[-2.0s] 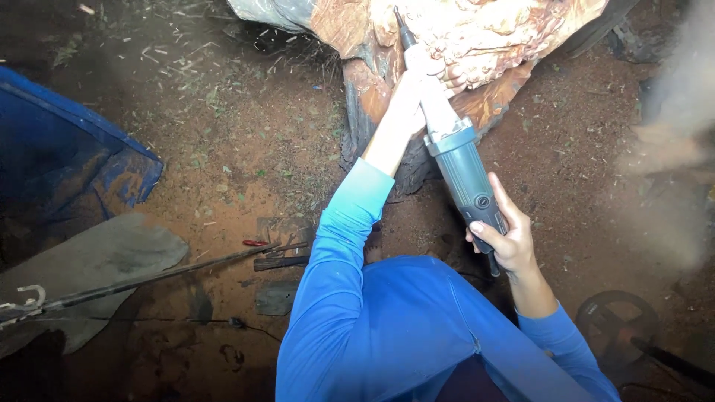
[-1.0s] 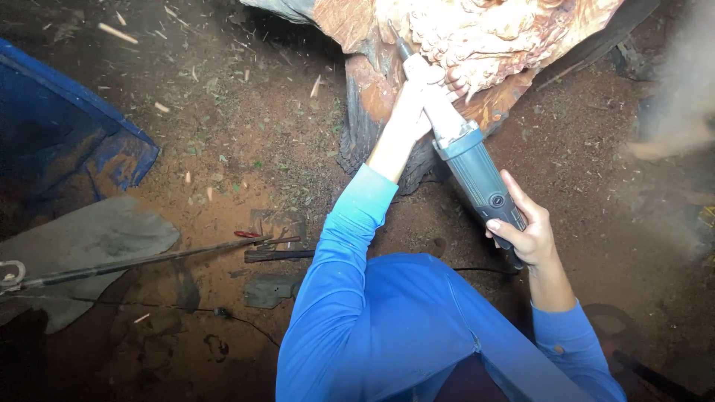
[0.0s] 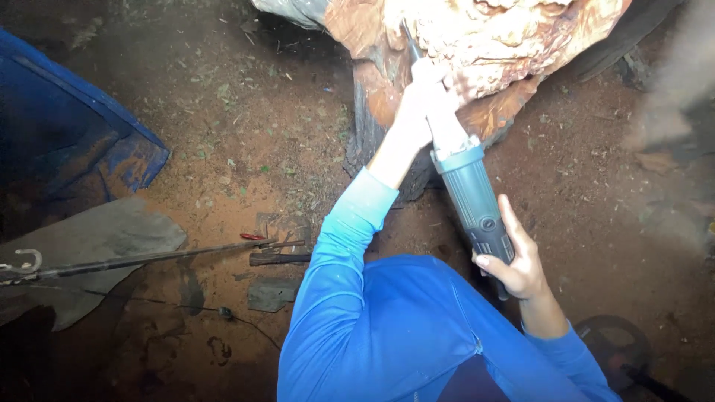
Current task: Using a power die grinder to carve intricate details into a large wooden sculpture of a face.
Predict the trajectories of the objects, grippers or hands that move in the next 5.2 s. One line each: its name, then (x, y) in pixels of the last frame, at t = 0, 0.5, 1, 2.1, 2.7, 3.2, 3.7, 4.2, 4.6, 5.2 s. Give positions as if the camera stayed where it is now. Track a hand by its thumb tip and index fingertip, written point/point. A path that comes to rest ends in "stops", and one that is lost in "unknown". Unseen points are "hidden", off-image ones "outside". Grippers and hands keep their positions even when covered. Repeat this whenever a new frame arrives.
teal and silver die grinder: (463, 170) (456, 145) (457, 147) (449, 146) (447, 148) (434, 153) (428, 150) (432, 155) (437, 157) (440, 154)
left hand: (443, 74)/(452, 66) (440, 50)/(444, 51) (439, 53)/(436, 58) (438, 52)/(431, 59) (435, 53)/(448, 51) (427, 57)/(434, 59) (429, 53)/(432, 57) (422, 59)/(421, 68) (422, 63)/(443, 58) (436, 57)/(453, 53)
right hand: (478, 254)/(502, 195) (474, 235)/(498, 170) (476, 234)/(498, 172) (464, 237)/(489, 174) (461, 239)/(487, 177) (441, 245)/(470, 187) (427, 241)/(460, 185) (442, 245)/(467, 189) (451, 247)/(476, 190) (445, 242)/(475, 187)

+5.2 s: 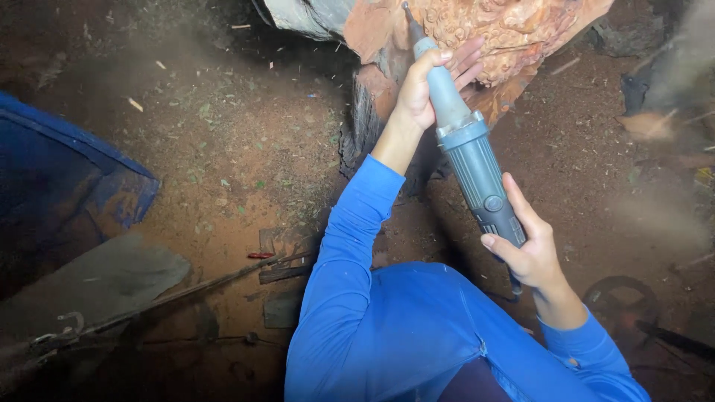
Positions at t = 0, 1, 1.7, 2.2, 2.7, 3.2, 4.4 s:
teal and silver die grinder: (468, 150) (462, 146) (492, 178) (495, 155) (496, 152) (480, 165) (470, 141)
left hand: (451, 55)/(467, 49) (452, 51)/(445, 59) (464, 105)/(474, 116) (456, 85)/(455, 94) (458, 84)/(453, 92) (471, 87)/(467, 78) (456, 66)/(445, 67)
right hand: (486, 236)/(510, 178) (474, 232)/(500, 177) (523, 253)/(535, 206) (536, 224)/(541, 173) (538, 222)/(542, 172) (501, 230)/(507, 175) (489, 203)/(499, 147)

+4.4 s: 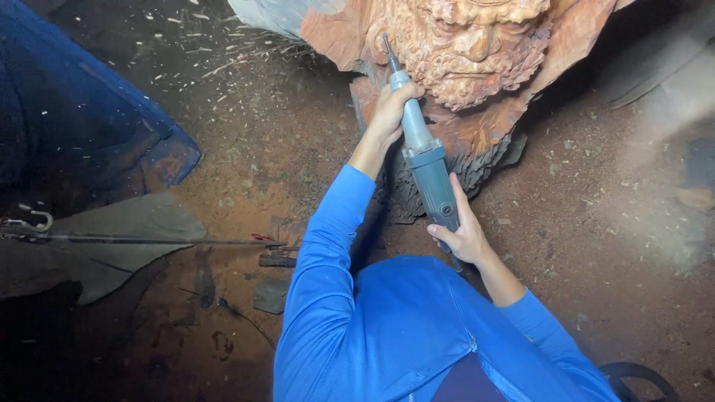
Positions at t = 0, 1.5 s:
teal and silver die grinder: (427, 162) (396, 164)
right hand: (430, 224)/(453, 173) (380, 222)/(417, 185)

